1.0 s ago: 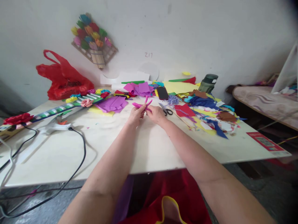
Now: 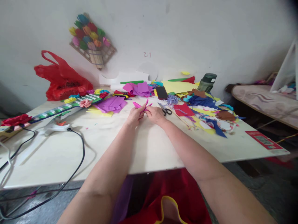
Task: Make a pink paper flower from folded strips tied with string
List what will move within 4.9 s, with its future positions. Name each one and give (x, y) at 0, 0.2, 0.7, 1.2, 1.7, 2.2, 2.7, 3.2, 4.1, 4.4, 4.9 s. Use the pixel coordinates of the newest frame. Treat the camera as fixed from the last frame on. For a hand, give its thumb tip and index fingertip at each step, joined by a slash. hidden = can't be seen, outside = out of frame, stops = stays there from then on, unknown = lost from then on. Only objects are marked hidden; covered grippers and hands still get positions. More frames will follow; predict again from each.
pink folded paper flower: (144, 108) (143, 107) (144, 108) (144, 107) (144, 108) (146, 105) (148, 108) (149, 109) (148, 113) stops
left hand: (146, 104)/(141, 112) (145, 104)/(141, 112) (147, 104)/(143, 113) (146, 104)/(143, 112) (147, 103)/(147, 106) (142, 103)/(148, 103) (147, 109)/(146, 110) (148, 110)/(148, 109) (147, 114)/(146, 114) (149, 112)/(147, 113) (149, 111)/(146, 113)
right hand: (145, 111)/(146, 112) (145, 110)/(146, 111) (147, 110)/(147, 111) (146, 110)/(146, 110) (146, 110)/(147, 112) (148, 106)/(149, 110) (150, 108)/(150, 112) (151, 110)/(151, 113) (149, 115)/(153, 118) stops

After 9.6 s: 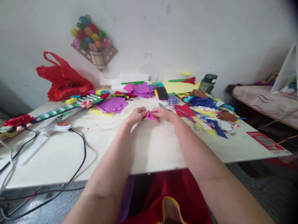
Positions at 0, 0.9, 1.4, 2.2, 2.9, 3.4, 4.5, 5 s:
pink folded paper flower: (150, 115) (148, 114) (147, 111) (149, 112) (149, 112) (149, 112) (149, 107) (148, 111)
left hand: (150, 111)/(146, 116) (150, 109)/(146, 114) (147, 106)/(146, 109) (148, 115)/(147, 111) (149, 114)/(148, 113) (150, 113)/(148, 112) (149, 109)/(147, 106) (148, 110)/(147, 110)
right hand: (149, 115)/(154, 118) (148, 112)/(153, 116) (150, 111)/(148, 112) (151, 111)/(152, 114) (150, 115)/(151, 114) (151, 113)/(151, 113) (150, 110)/(151, 110) (151, 109)/(149, 112)

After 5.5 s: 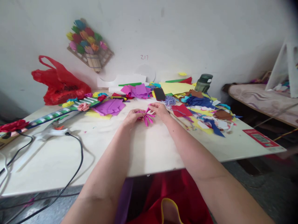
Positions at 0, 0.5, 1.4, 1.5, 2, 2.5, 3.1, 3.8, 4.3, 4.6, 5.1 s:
pink folded paper flower: (146, 116) (146, 115) (145, 114) (145, 114) (145, 113) (144, 113) stops
left hand: (146, 114)/(146, 113) (138, 106)/(144, 109) (145, 111)/(143, 114) (145, 111)/(143, 113) (144, 111)/(144, 113) (142, 110)/(143, 111) (143, 110)/(142, 113) stops
right hand: (149, 107)/(149, 107) (149, 105)/(149, 107) (148, 105)/(150, 108) (148, 105)/(150, 108) (148, 105)/(149, 108) (147, 111)/(147, 107) (145, 113)/(145, 112) (144, 112)/(145, 113) (147, 114)/(145, 117) (147, 114)/(147, 117) (146, 113)/(145, 114)

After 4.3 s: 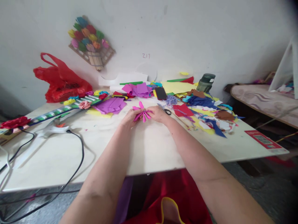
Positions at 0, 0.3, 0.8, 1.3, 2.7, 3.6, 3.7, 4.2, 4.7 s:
left hand: (145, 109)/(144, 113) (147, 110)/(144, 114) (146, 109)/(143, 113) (139, 103)/(139, 102) (143, 109)/(142, 108) (144, 107)/(143, 108) (141, 104)/(143, 108) (146, 110)/(145, 111) (147, 114)/(145, 113)
right hand: (148, 113)/(146, 116) (148, 113)/(148, 116) (147, 113)/(146, 114) (147, 110)/(149, 113) (150, 107)/(148, 107) (150, 113)/(148, 112) stops

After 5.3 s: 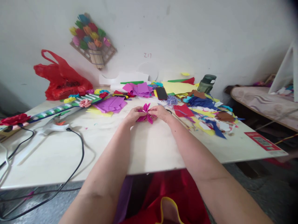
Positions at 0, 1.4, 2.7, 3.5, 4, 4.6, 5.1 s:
pink folded paper flower: (147, 114) (148, 113) (146, 105) (146, 105) (147, 104) (148, 108) (147, 109)
left hand: (148, 114)/(147, 111) (147, 114)/(146, 109) (138, 100)/(143, 103) (153, 110)/(150, 109) (152, 109)/(146, 105) (153, 116)/(148, 110) (148, 115)/(145, 110)
right hand: (148, 114)/(147, 114) (150, 108)/(148, 107) (148, 104)/(149, 104) (147, 108)/(147, 108) (151, 109)/(148, 106) (148, 110)/(150, 109) (146, 110)/(148, 109)

